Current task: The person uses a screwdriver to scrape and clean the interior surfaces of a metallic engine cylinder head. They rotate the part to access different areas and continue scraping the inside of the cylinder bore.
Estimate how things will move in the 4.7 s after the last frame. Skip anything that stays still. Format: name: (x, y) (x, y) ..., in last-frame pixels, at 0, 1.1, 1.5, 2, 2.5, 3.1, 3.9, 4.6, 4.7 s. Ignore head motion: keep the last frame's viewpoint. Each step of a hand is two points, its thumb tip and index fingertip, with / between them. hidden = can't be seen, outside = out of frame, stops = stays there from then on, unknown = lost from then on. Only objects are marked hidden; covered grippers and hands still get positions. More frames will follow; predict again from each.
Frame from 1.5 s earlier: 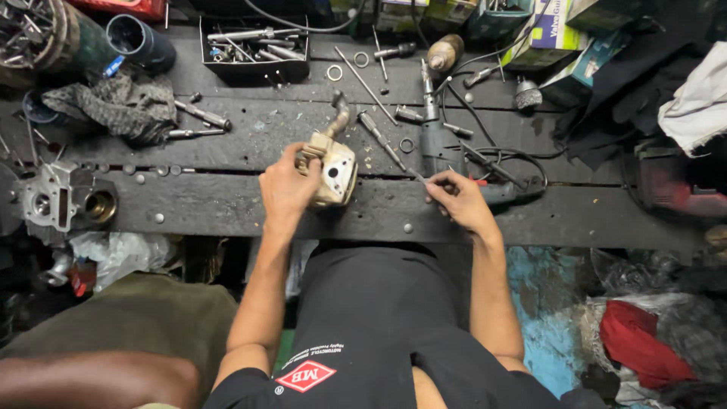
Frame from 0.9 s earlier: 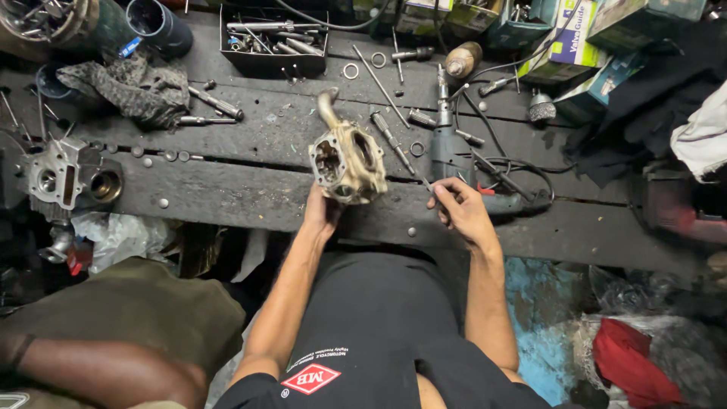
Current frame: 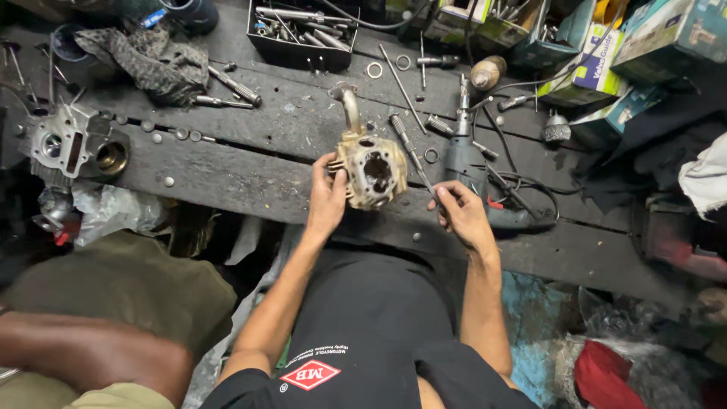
tarnished metal engine cylinder head: (370, 170) (376, 170) (387, 169) (391, 170) (384, 170) (384, 167) (388, 166) (387, 175) (388, 174)
yellow-handled screwdriver: (441, 203) (405, 189) (415, 191) (414, 197) (415, 190) (436, 188) (439, 167) (481, 149) (479, 150)
left hand: (342, 171)/(334, 155) (381, 184)/(360, 133) (399, 179)/(378, 129) (395, 186)/(387, 138) (403, 175)/(380, 142) (392, 201)/(375, 131) (389, 204)/(379, 134) (389, 167)/(401, 165) (388, 167)/(401, 165)
right hand: (441, 188)/(434, 190) (393, 189)/(397, 181) (401, 188)/(409, 182) (399, 194)/(405, 186) (406, 183)/(414, 179) (423, 188)/(424, 180) (430, 179)/(427, 168) (474, 148)/(480, 141) (473, 150)/(479, 143)

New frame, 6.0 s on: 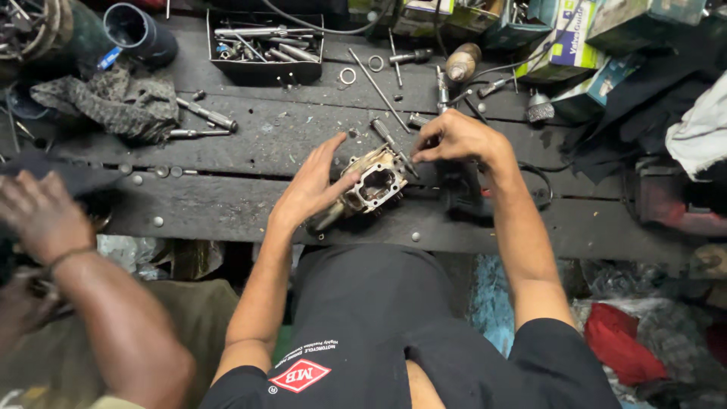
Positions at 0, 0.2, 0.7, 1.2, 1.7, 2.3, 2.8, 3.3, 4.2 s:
tarnished metal engine cylinder head: (373, 182) (372, 180) (362, 174) (364, 162) (374, 162) stops
yellow-handled screwdriver: (427, 147) (426, 146) (434, 138) (446, 137) (413, 194) (398, 190) (450, 171) (426, 189) (443, 195)
left hand: (358, 177)/(340, 133) (363, 214)/(336, 146) (367, 203)/(336, 152) (375, 208)/(397, 187) (386, 210)/(352, 150) (383, 208)/(358, 154) (386, 210)/(357, 155) stops
right hand: (420, 160)/(415, 152) (423, 162)/(416, 156) (419, 139)/(421, 131) (432, 142)/(434, 131) (397, 205)/(401, 184) (404, 201)/(393, 178) (450, 172)/(448, 160) (418, 190)/(419, 177) (425, 193)/(435, 187)

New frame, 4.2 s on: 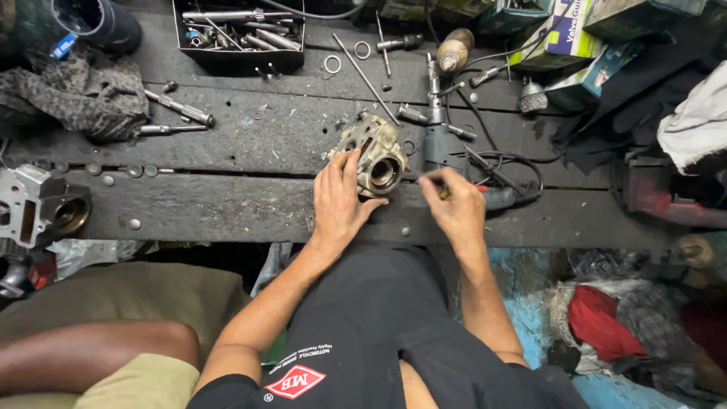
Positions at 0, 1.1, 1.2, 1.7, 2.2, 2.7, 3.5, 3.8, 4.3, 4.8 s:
yellow-handled screwdriver: (440, 189) (416, 165) (420, 163) (470, 164) (460, 163) (506, 134) (484, 135) stops
left hand: (384, 202)/(354, 149) (372, 188)/(380, 173) (374, 189)/(376, 173) (369, 178)/(371, 170) (374, 177)/(368, 165) (375, 196)/(380, 171) (381, 204)/(360, 136) stops
right hand: (420, 187)/(431, 179) (400, 170)/(419, 158) (404, 170)/(423, 156) (451, 162)/(463, 150) (445, 166)/(453, 154) (493, 137)/(510, 127) (414, 192)/(393, 177) (409, 195)/(384, 177) (435, 186)/(420, 171) (386, 185)/(388, 173)

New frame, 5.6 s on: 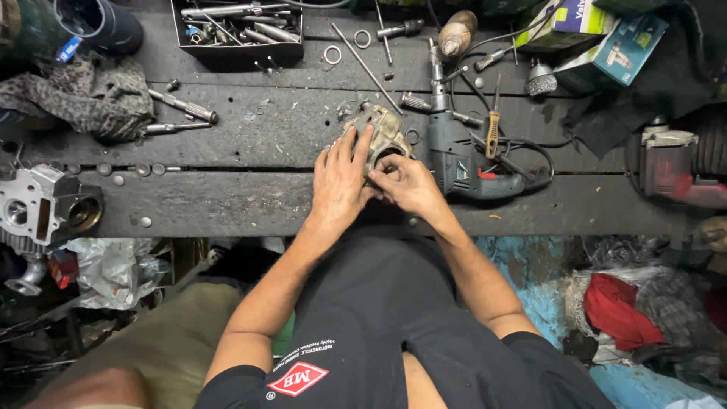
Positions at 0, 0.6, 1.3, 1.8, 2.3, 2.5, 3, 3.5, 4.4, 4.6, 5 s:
right hand: (372, 173)/(375, 178) (414, 213)/(417, 203) (379, 176)/(380, 162) (382, 181)/(383, 174) (450, 202)/(455, 194) (429, 198)/(434, 179) (409, 197)/(409, 185) (403, 155)/(406, 143) (419, 177)/(422, 168) (396, 158)/(406, 147) (401, 155)/(409, 150)

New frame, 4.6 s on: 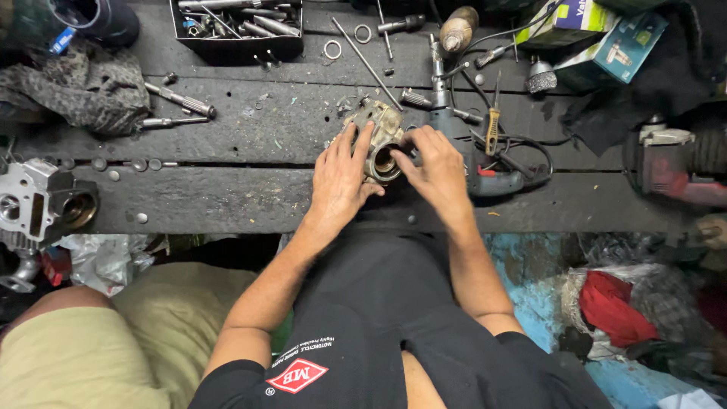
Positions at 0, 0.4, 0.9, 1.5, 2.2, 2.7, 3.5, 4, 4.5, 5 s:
yellow-handled screwdriver: (493, 116) (493, 116) (493, 116) (493, 116) (496, 114) (503, 129) (430, 157) (435, 160) (469, 123) (444, 154)
right hand: (397, 153)/(407, 142) (402, 150)/(410, 144) (421, 200)/(427, 190) (401, 152)/(416, 151) (488, 113)/(507, 111) (519, 134)/(520, 108) (428, 158)/(430, 146) (426, 168)/(430, 156) (466, 107)/(471, 106) (426, 152)/(433, 143)

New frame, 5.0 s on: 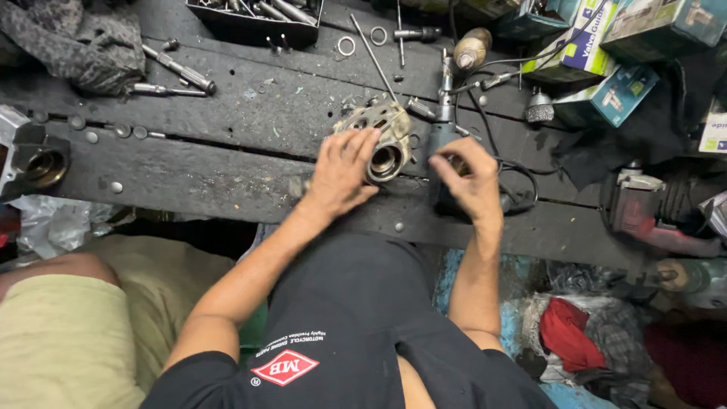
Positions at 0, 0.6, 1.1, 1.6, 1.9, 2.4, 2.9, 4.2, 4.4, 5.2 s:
tarnished metal engine cylinder head: (375, 143) (373, 130) stops
yellow-handled screwdriver: (457, 164) (430, 150) (431, 140) (429, 140) (428, 140) (430, 135) (430, 128) (397, 143) (395, 141) (411, 132)
left hand: (373, 191)/(375, 130) (355, 173)/(367, 94) (353, 172)/(367, 91) (351, 172)/(364, 91) (351, 172)/(363, 91) (352, 173)/(364, 92) (351, 173)/(365, 92) (348, 169)/(367, 90) (346, 170)/(366, 89) (351, 170)/(363, 85)
right hand: (434, 159)/(442, 151) (418, 151)/(423, 141) (412, 148)/(414, 137) (415, 151)/(414, 139) (413, 150)/(413, 137) (416, 142)/(417, 131) (418, 130)/(423, 119) (385, 163)/(378, 147) (385, 161)/(375, 146) (404, 136)/(402, 123)

